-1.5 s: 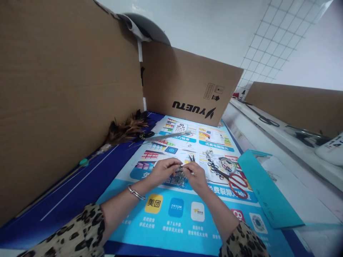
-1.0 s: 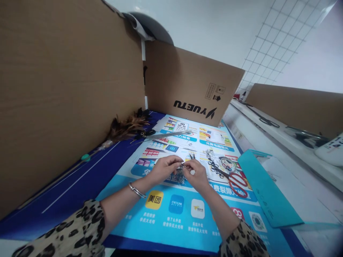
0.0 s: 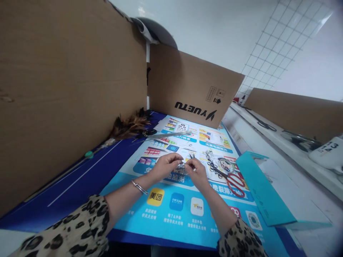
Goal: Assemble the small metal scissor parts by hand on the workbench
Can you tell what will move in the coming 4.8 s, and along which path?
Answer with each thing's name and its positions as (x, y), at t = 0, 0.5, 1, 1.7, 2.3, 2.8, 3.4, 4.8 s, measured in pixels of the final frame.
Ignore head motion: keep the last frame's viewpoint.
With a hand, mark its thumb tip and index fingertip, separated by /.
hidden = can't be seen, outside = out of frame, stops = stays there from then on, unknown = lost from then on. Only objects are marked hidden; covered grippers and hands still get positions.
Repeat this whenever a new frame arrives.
bunch of small metal parts: (182, 168) (188, 169) (186, 172) (183, 163) (184, 163) (186, 162) stops
left hand: (181, 161)/(183, 160) (184, 168)/(185, 160) (184, 170)/(183, 165) (179, 160)/(178, 157) (181, 162)/(181, 158) stops
right hand: (188, 165)/(186, 167) (193, 159)/(192, 161) (193, 160)/(192, 162) (187, 165)/(190, 162) (183, 170)/(187, 162) (191, 167)/(191, 161) (197, 160)/(197, 159) (199, 159)/(198, 158)

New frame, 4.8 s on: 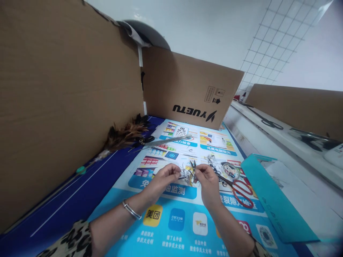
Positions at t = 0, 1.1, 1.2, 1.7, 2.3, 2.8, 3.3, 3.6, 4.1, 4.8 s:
left hand: (180, 173)/(181, 172) (182, 178)/(181, 181) (180, 175)/(180, 178) (176, 172)/(179, 173) (176, 170)/(178, 171) (175, 169)/(177, 169) (175, 168)/(177, 169) (176, 169)/(178, 169) (175, 170)/(175, 170) (176, 173)/(178, 172)
right hand: (198, 170)/(198, 169) (196, 170)/(195, 169) (196, 170)/(196, 170) (196, 175)/(195, 171) (194, 179)/(195, 170) (193, 178)/(193, 171) (191, 178)/(192, 173) (191, 178)/(192, 172) (190, 178)/(192, 171) (193, 175)/(194, 172)

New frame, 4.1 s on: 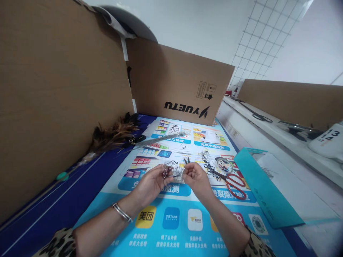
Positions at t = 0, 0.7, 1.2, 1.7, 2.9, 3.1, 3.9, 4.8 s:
bunch of small metal parts: (174, 171) (176, 173) (177, 176) (177, 179) (178, 180) (178, 180) (178, 184) (175, 182)
left hand: (167, 169)/(168, 168) (169, 171)/(171, 170) (171, 174)/(174, 164) (177, 180)/(177, 173) (170, 178)/(176, 171) (173, 180)/(177, 171) (176, 184)/(180, 179) (173, 178)/(175, 175)
right hand: (183, 176)/(185, 168) (186, 173)/(187, 170) (183, 176)/(184, 172) (182, 177)/(184, 173) (186, 176)/(186, 174) (186, 176)/(186, 174) (186, 181)/(183, 170) (181, 179)/(182, 177)

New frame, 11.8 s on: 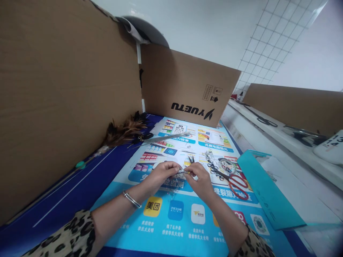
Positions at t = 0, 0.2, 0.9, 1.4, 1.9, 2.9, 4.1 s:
bunch of small metal parts: (179, 177) (179, 177) (178, 178) (178, 180) (178, 180) (178, 182) (178, 184)
left hand: (180, 168)/(181, 170) (181, 169)/(181, 171) (180, 170)/(179, 170) (181, 172)/(180, 174) (181, 171)/(180, 173) (181, 174)/(180, 176) (181, 177)/(180, 180)
right hand: (188, 174)/(184, 170) (187, 174)/(184, 172) (186, 175)/(183, 173) (187, 176)/(182, 172) (185, 176)/(182, 172) (188, 173)/(185, 172) (184, 175)/(186, 178)

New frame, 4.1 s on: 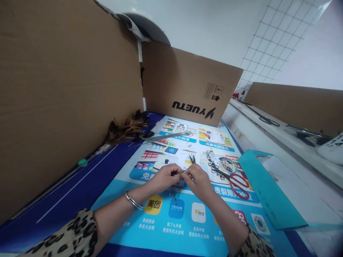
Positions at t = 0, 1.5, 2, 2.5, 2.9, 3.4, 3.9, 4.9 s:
bunch of small metal parts: (179, 183) (185, 176) (184, 169) (179, 168) (182, 165) (183, 164) (181, 165) (177, 172)
left hand: (182, 175)/(181, 178) (183, 179)/(181, 179) (178, 170)/(178, 172) (175, 163)/(174, 162) (178, 165)/(178, 159) (179, 165)/(179, 159) (177, 166)/(178, 159) (175, 170)/(178, 163)
right hand: (185, 174)/(187, 177) (194, 166)/(195, 170) (194, 166)/(195, 171) (185, 173)/(187, 178) (185, 172)/(186, 178) (190, 168)/(187, 171) (188, 170)/(185, 170) (178, 181)/(184, 167)

